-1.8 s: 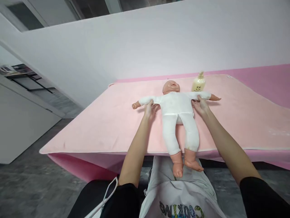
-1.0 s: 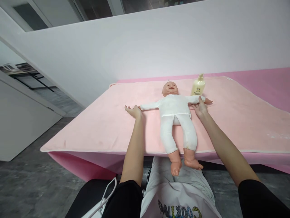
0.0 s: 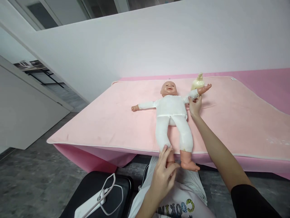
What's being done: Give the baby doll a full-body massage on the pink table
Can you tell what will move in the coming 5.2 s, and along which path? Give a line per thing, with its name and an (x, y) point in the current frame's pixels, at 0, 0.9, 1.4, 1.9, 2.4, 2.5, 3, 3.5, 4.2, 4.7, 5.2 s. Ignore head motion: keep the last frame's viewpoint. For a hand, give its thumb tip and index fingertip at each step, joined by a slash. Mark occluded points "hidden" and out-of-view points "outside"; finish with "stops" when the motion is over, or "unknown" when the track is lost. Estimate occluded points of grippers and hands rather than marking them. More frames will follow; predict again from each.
left hand: (173, 168)/(180, 167) (163, 121)/(166, 112) (166, 122)/(167, 117) (150, 144)/(138, 146) (146, 138)/(140, 140) (145, 137)/(139, 138) (153, 140)/(144, 136) (163, 132)/(160, 125) (164, 142)/(157, 142) (169, 150)/(165, 148) (165, 140)/(161, 137)
right hand: (189, 97)/(197, 92) (186, 104)/(180, 96) (186, 106)/(180, 97) (186, 98)/(188, 96) (198, 99)/(198, 99) (198, 99)/(198, 99) (193, 98)/(200, 89) (186, 105)/(178, 99) (190, 97)/(191, 94) (198, 98)/(197, 98) unknown

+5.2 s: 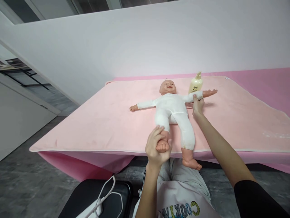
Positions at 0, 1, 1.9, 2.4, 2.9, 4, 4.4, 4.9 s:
left hand: (168, 139)/(164, 136) (171, 149)/(173, 147) (173, 136)/(179, 130) (162, 119)/(166, 109) (170, 140)/(176, 124) (150, 138)/(152, 133) (154, 103)/(155, 104) (140, 102)/(141, 102)

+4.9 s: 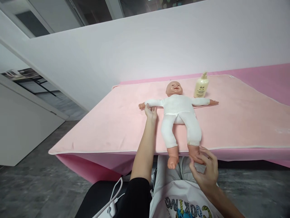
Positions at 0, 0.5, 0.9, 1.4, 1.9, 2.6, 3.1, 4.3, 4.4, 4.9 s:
left hand: (148, 104)/(149, 103) (158, 98)/(152, 94) (173, 105)/(171, 97) (171, 103)/(170, 97) unknown
right hand: (193, 156)/(196, 155) (204, 126)/(208, 122) (187, 105)/(190, 100) (201, 126)/(207, 122) (202, 131)/(209, 123) (188, 111)/(193, 104) (197, 146)/(201, 145) (198, 140)/(206, 141) (197, 124)/(205, 125) (190, 121)/(198, 119)

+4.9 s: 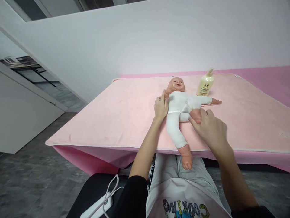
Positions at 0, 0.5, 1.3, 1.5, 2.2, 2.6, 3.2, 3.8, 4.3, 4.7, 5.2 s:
right hand: (192, 120)/(200, 118) (195, 120)/(202, 118) (202, 144)/(206, 139) (200, 127)/(206, 115) (200, 136)/(203, 124) (200, 151)/(202, 139) (210, 133)/(208, 128) (190, 96)/(184, 99) (188, 87)/(183, 92) (200, 92)/(197, 92) (217, 94)/(218, 95)

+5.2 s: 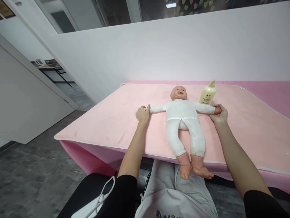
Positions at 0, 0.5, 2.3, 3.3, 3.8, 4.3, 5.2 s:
left hand: (148, 105)/(147, 109) (145, 102)/(145, 106) (146, 104)/(147, 106) (143, 104)/(147, 105) (146, 102)/(147, 105) (142, 103)/(147, 105) (148, 103)/(147, 106)
right hand: (220, 104)/(220, 106) (228, 105)/(219, 105) (218, 105)/(218, 106) (215, 107)/(219, 108) (216, 106)/(218, 108) unknown

